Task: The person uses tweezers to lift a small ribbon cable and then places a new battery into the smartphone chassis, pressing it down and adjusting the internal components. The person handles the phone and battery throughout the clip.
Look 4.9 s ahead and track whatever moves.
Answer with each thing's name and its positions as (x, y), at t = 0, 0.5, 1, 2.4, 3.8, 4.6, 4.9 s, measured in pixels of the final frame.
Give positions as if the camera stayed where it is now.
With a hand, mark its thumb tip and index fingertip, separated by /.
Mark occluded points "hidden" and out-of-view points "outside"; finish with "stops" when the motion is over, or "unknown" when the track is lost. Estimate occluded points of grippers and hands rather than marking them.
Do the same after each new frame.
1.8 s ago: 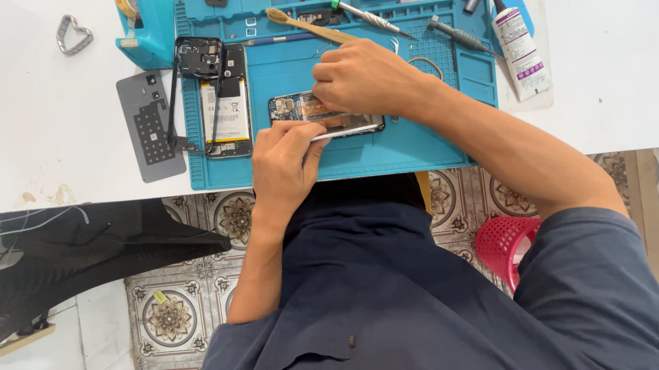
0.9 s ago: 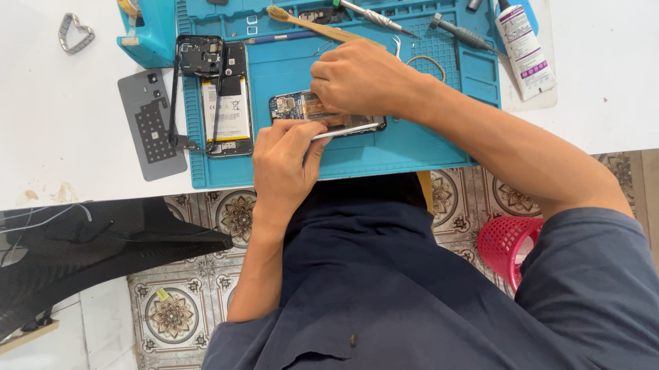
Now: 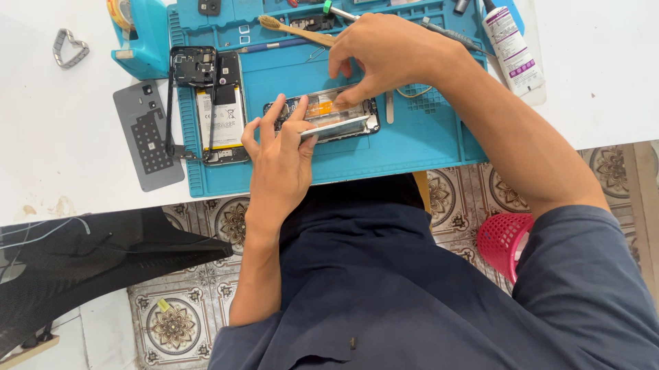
white battery with yellow edges: (335, 127) (335, 127) (333, 124) (331, 113) stops
left hand: (314, 135)/(307, 123) (321, 140)/(307, 121) (320, 135)/(309, 115) (326, 140)/(304, 118) (333, 121)/(291, 104) (329, 123)/(289, 112) (330, 125)/(288, 114)
right hand: (343, 104)/(344, 77) (349, 96)/(352, 89) (342, 87)/(326, 78) (341, 111)/(331, 69) stops

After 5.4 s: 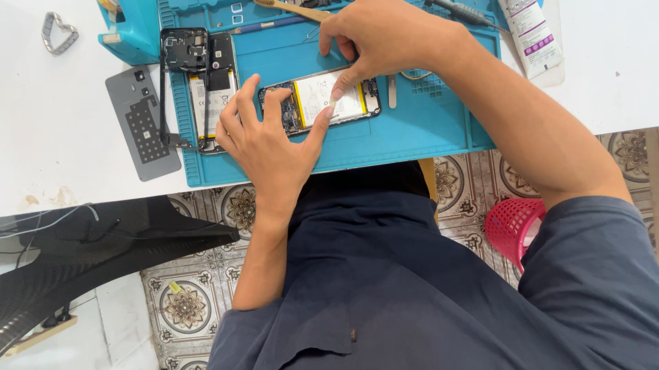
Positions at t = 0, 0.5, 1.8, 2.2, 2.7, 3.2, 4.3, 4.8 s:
left hand: (331, 109)/(286, 96) (331, 107)/(287, 99) (326, 121)/(289, 99) (320, 131)/(281, 99) (316, 138)/(285, 98) (316, 135)/(272, 85) (321, 129)/(292, 96) (317, 131)/(290, 95)
right hand: (341, 98)/(332, 51) (338, 99)/(332, 46) (339, 100)/(332, 53) (339, 101)/(333, 53) (339, 100)/(331, 50) (325, 101)/(307, 59) (324, 102)/(310, 89) (324, 104)/(311, 89)

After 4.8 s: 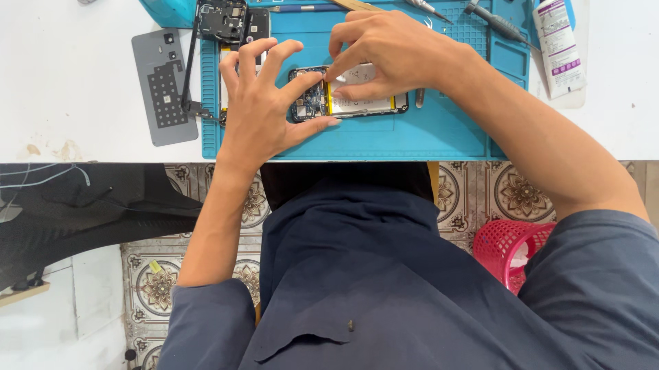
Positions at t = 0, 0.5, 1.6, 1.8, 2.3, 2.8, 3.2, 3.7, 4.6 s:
left hand: (334, 123)/(313, 83) (340, 120)/(315, 81) (340, 120)/(318, 84) (341, 120)/(317, 86) (337, 123)/(316, 103) (339, 122)/(314, 87) (341, 121)/(311, 78) (339, 123)/(320, 93) (337, 127)/(319, 102)
right hand: (344, 97)/(333, 81) (348, 99)/(337, 81) (348, 102)/(334, 81) (347, 103)/(333, 81) (344, 108)/(331, 84) (345, 107)/(332, 83) (347, 105)/(334, 82) (346, 106)/(334, 82) outside

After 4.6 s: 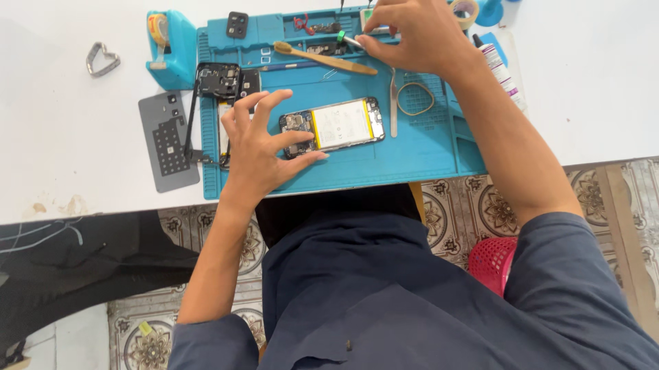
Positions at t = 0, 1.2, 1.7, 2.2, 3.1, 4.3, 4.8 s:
left hand: (324, 160)/(307, 139) (328, 161)/(297, 118) (328, 160)/(296, 118) (328, 160)/(297, 117) (331, 168)/(319, 121) (329, 155)/(288, 116) (330, 156)/(289, 117)
right hand: (360, 41)/(372, 34) (377, 105)/(378, 60) (375, 106)/(377, 61) (375, 107)/(377, 61) (371, 105)/(374, 61) (345, 155)/(335, 101) (348, 155)/(341, 105)

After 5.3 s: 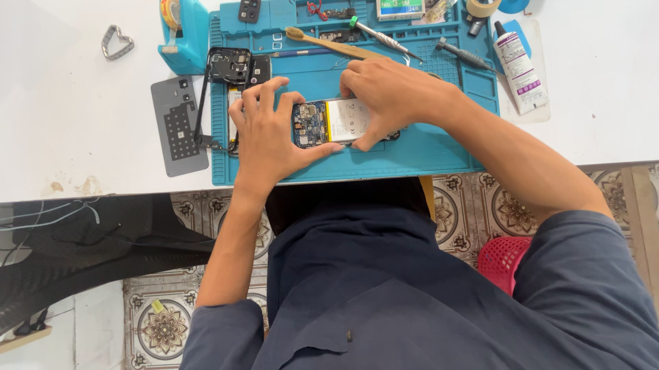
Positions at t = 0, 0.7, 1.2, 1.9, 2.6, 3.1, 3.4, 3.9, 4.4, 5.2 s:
opened smartphone chassis: (346, 121) (338, 95) (306, 80) (303, 109) (353, 132) (392, 132) (380, 128) (323, 115) (334, 89) (393, 93)
white battery with yellow edges: (356, 120) (350, 95) (317, 96) hidden hidden hidden hidden hidden hidden hidden
left hand: (342, 151)/(299, 106) (309, 113)/(251, 70) (305, 100)/(310, 82) (290, 101)/(306, 114) (337, 102)/(364, 123) (368, 105)/(396, 128) (365, 105)/(387, 131) (287, 99)/(344, 87) (317, 87)/(336, 39) (389, 115)/(381, 68)
right hand: (358, 146)/(352, 96) (350, 124)/(345, 70) (328, 80)/(320, 68) (326, 132)/(316, 115) (364, 76)/(345, 62) (409, 19)/(403, 92) (407, 11)/(389, 84) (334, 104)/(319, 32) (366, 143)/(317, 43) (428, 115)/outside

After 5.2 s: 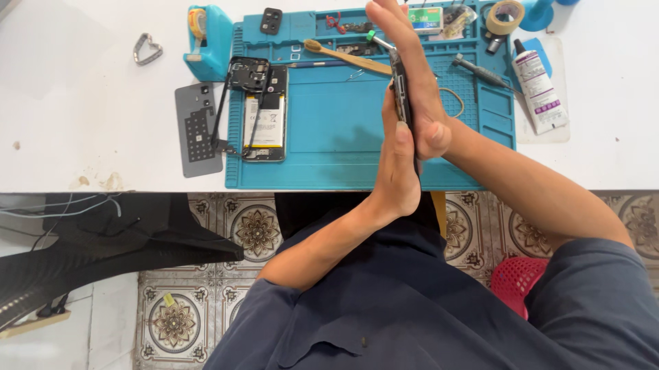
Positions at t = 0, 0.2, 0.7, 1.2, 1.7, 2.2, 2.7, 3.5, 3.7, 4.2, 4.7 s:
opened smartphone chassis: (405, 108) (418, 107) (423, 125) (396, 139) (367, 134) (360, 133) (361, 103) (357, 109) stops
left hand: (400, 129)/(396, 81) (407, 127)/(399, 83) (432, 149)/(410, 98) (394, 136)/(409, 151) (345, 124)/(387, 108) (343, 129)/(380, 101) (404, 131)/(341, 76) (361, 116)/(343, 93) (359, 117)/(345, 92) stops
right hand: (438, 132)/(375, 10) (468, 109)/(395, 55) (437, 50)/(429, 89) (404, 16)/(393, 83) outside/(415, 48) outside/(371, 32) (395, 33)/(353, 51) (354, 65)/(347, 88) (347, 72)/(348, 91) (351, 62)/(345, 90) (348, 66)/(342, 90)

